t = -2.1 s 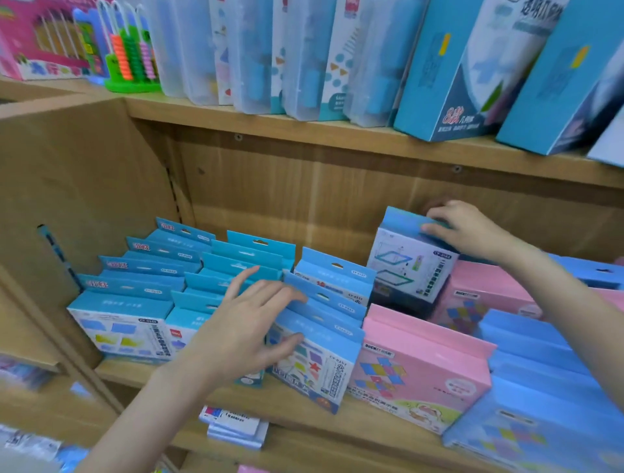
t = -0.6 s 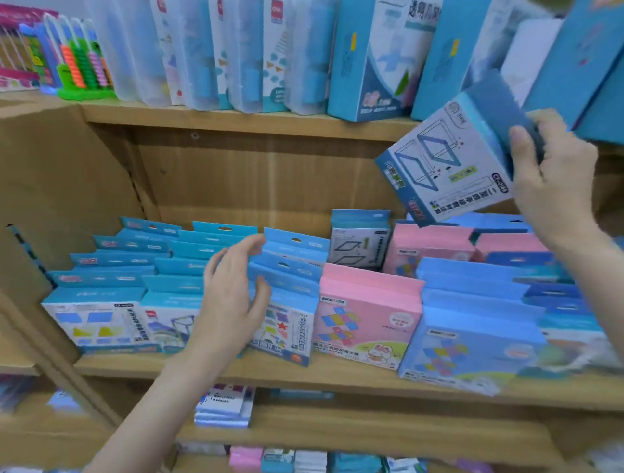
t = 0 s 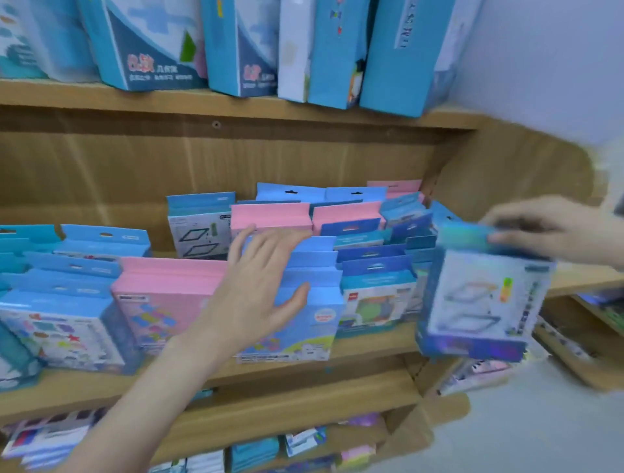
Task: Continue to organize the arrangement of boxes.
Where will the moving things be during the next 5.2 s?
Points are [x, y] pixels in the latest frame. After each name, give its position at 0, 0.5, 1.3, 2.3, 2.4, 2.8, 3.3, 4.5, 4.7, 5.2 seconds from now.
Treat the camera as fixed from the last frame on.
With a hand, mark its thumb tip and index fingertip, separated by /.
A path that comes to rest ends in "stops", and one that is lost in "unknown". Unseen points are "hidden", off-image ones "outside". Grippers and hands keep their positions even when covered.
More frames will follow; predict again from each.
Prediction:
teal box with frame diagrams: [483, 293] [450, 295] [444, 300] stops
Deli box with green circle window: [409, 230] [409, 230] [438, 172] [300, 178] [256, 180] [339, 215] [370, 314] stops
pink pinwheel box: [348, 214] [348, 214] [348, 214] [348, 214] [348, 214] [348, 214] [348, 214] [348, 214] [348, 214] [381, 180]
left hand: [307, 280]/[309, 232] [375, 271]/[369, 236] [403, 272]/[384, 258] [138, 279]/[146, 251] [78, 289]/[96, 259] [143, 273]/[164, 248] [300, 342]/[297, 274] [370, 297]/[342, 267] [366, 277]/[346, 255] [338, 247]/[327, 241]
right hand: [472, 237]/[472, 241] [467, 253]/[457, 246] [466, 136]/[462, 142] [292, 122]/[279, 113] [244, 121]/[235, 113] [322, 166]/[320, 160] [369, 279]/[366, 281] [364, 234]/[368, 233] [363, 205]/[362, 200] [410, 154]/[407, 154]

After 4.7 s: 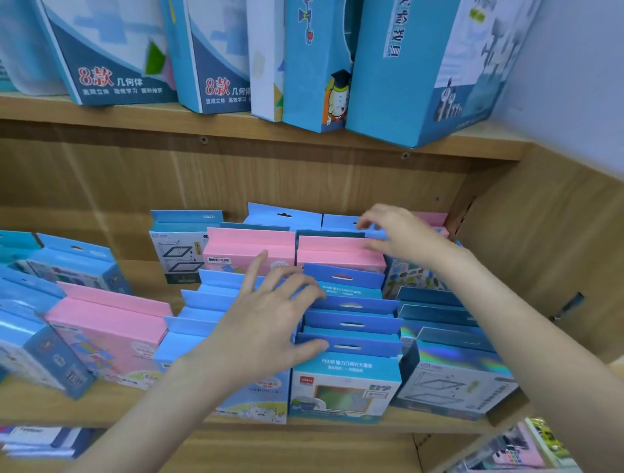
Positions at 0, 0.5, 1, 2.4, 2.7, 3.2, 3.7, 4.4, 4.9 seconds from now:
teal box with frame diagrams: [181, 246] [181, 246] [181, 246] [181, 246] [181, 246] [184, 223] [210, 174] [502, 426] [447, 384]
pink pinwheel box: [339, 253] [357, 227] [116, 207] [150, 276] stops
pink pinwheel box: [248, 249] [248, 249] [248, 249] [248, 249] [222, 243] [168, 243] stops
left hand: [330, 344]/[320, 306] [291, 305]/[289, 290] [62, 309]/[83, 295] [92, 330]/[92, 261] [98, 331]/[102, 290] [100, 328]/[99, 287] [82, 304]/[95, 263] [327, 359]/[325, 322] [352, 355]/[339, 330]
right hand: [359, 242]/[361, 235] [404, 195]/[403, 193] [183, 172]/[187, 171] [245, 227]/[247, 222] [240, 218]/[233, 223] [206, 217]/[207, 219] [274, 150]/[278, 144] [555, 375]/[559, 386] [488, 366]/[501, 352]

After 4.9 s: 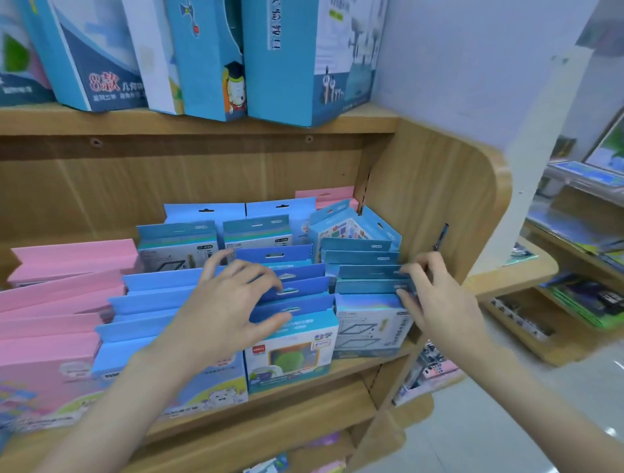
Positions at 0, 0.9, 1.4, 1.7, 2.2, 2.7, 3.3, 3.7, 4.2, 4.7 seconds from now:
teal box with frame diagrams: [177, 248] [177, 248] [177, 248] [177, 248] [177, 248] [177, 248] [177, 248] [177, 248] [177, 248] [163, 227]
blue box with colorful shapes: [378, 229] [371, 227] [392, 173] [407, 171] [251, 177] outside outside outside outside outside
left hand: [292, 312]/[278, 299] [351, 311]/[340, 263] [358, 305]/[342, 261] [351, 306]/[341, 260] [146, 247]/[160, 244] outside outside outside outside/[9, 300] [60, 290]/[82, 288]
right hand: [399, 295]/[406, 281] [375, 215]/[355, 196] [433, 129]/[419, 103] [446, 121]/[430, 102] [290, 117]/[282, 94] outside outside outside [190, 231]/[194, 215] [182, 193]/[181, 187]

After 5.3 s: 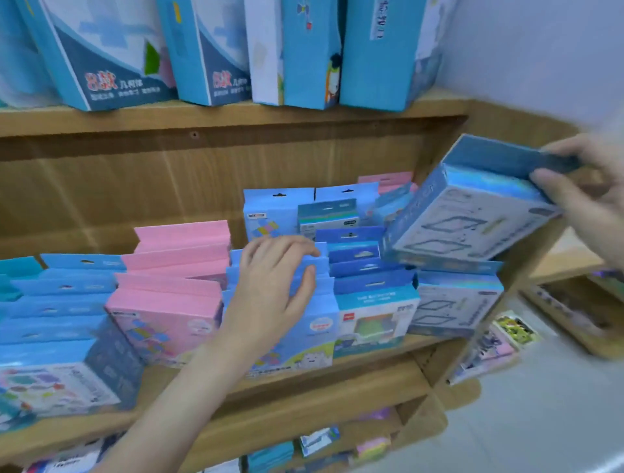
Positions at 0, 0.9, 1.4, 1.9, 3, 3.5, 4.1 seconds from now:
teal box with frame diagrams: [473, 207] [447, 291] [453, 288] [453, 288] [453, 288] hidden hidden
teal box with frame diagrams: [328, 216] [333, 215] [326, 212] [412, 178] [451, 293] [442, 301] [442, 301]
blue box with colorful shapes: [392, 206] [392, 206] [392, 206] [392, 206] [392, 206] [397, 198] [365, 200]
left hand: [310, 262]/[316, 256] [321, 208]/[318, 196] [317, 184]/[312, 182] [375, 144]/[369, 146] [368, 215]/[364, 200] [376, 202]/[371, 199] [338, 178]/[335, 180]
right hand: [529, 165]/[528, 159] [456, 266]/[454, 248] [453, 269]/[447, 237] [432, 199]/[464, 136] [454, 309]/[463, 230] [431, 298]/[412, 218] [434, 299]/[407, 220]

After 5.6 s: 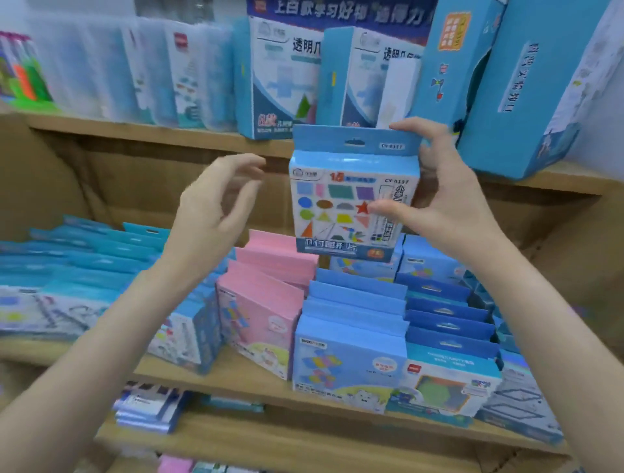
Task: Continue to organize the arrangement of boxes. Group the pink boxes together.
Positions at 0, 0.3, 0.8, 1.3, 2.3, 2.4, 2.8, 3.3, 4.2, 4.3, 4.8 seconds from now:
blue box with colorful shapes: [353, 193] [219, 253] [94, 337] [150, 329] [160, 318] stops
light blue pinwheel box: [363, 265] [363, 265] [363, 265] [363, 265] [363, 265] [363, 265] [367, 255] [355, 253] [356, 265] stops
light blue pinwheel box: [429, 261] [429, 261] [429, 261] [429, 261] [429, 261] [429, 261] [429, 261] [429, 261] [381, 243] [361, 240] [352, 236]
dark teal hang-tab box: [502, 274] [502, 274] [502, 274] [502, 274] [502, 274] [502, 274] [502, 274] [502, 274] [502, 274] [502, 274] [484, 279]
left hand: [250, 182]/[263, 163] [132, 242]/[150, 223] [72, 303]/[106, 273] [94, 303]/[103, 274] [266, 266]/[281, 247] [297, 257]/[307, 240] [344, 270]/[340, 264] [352, 283]/[341, 264] [348, 279]/[337, 266] [349, 283]/[339, 265] [401, 270]/[396, 254]
right hand: [363, 202]/[390, 127] [245, 246]/[270, 187] [134, 346]/[137, 286] [170, 332]/[198, 291] [381, 270]/[389, 255] [398, 264]/[403, 242] [394, 253]/[396, 225] [373, 251]/[373, 228] [392, 219]/[384, 220] [375, 226]/[368, 228] [476, 257]/[466, 255]

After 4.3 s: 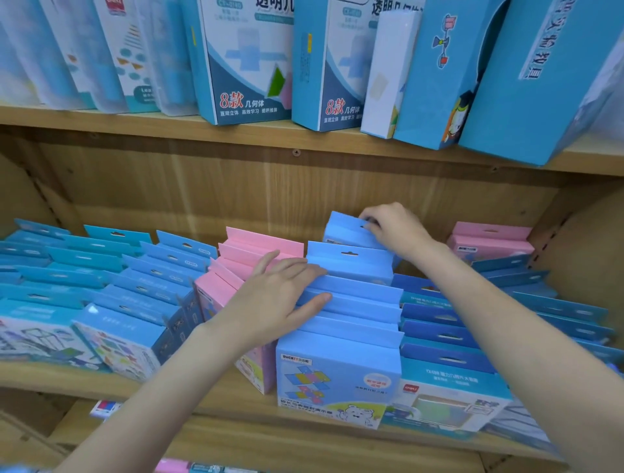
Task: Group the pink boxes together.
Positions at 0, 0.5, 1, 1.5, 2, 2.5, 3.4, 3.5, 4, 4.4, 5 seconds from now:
teal Deli box with dark blue tab: [421, 291] [421, 291] [421, 291] [428, 293] [426, 286] [434, 292] stops
pink pinwheel box with hang hole: [489, 242] [489, 242] [489, 242] [489, 242] [489, 242] [474, 250] [496, 222] [495, 213] [271, 187] [246, 199] [261, 227]
dark teal hang-tab box: [501, 263] [501, 275] [509, 267] stops
left hand: [334, 296]/[326, 268] [394, 281]/[390, 254] [445, 289]/[428, 265] [419, 287]/[407, 283] [405, 286]/[394, 278] [412, 274]/[400, 253] [371, 245]/[362, 231] [343, 247]/[339, 232] [227, 257]/[250, 239] [229, 271]/[247, 240] [214, 266]/[237, 239]
right hand: [367, 218]/[360, 220] [482, 251]/[470, 249] [521, 259]/[508, 259] [456, 293]/[447, 285] [454, 270]/[448, 273] [503, 238]/[494, 216] [582, 198]/[554, 194] [593, 191]/[567, 185] [312, 149]/[305, 145] [263, 182]/[246, 166] [279, 229]/[271, 223]

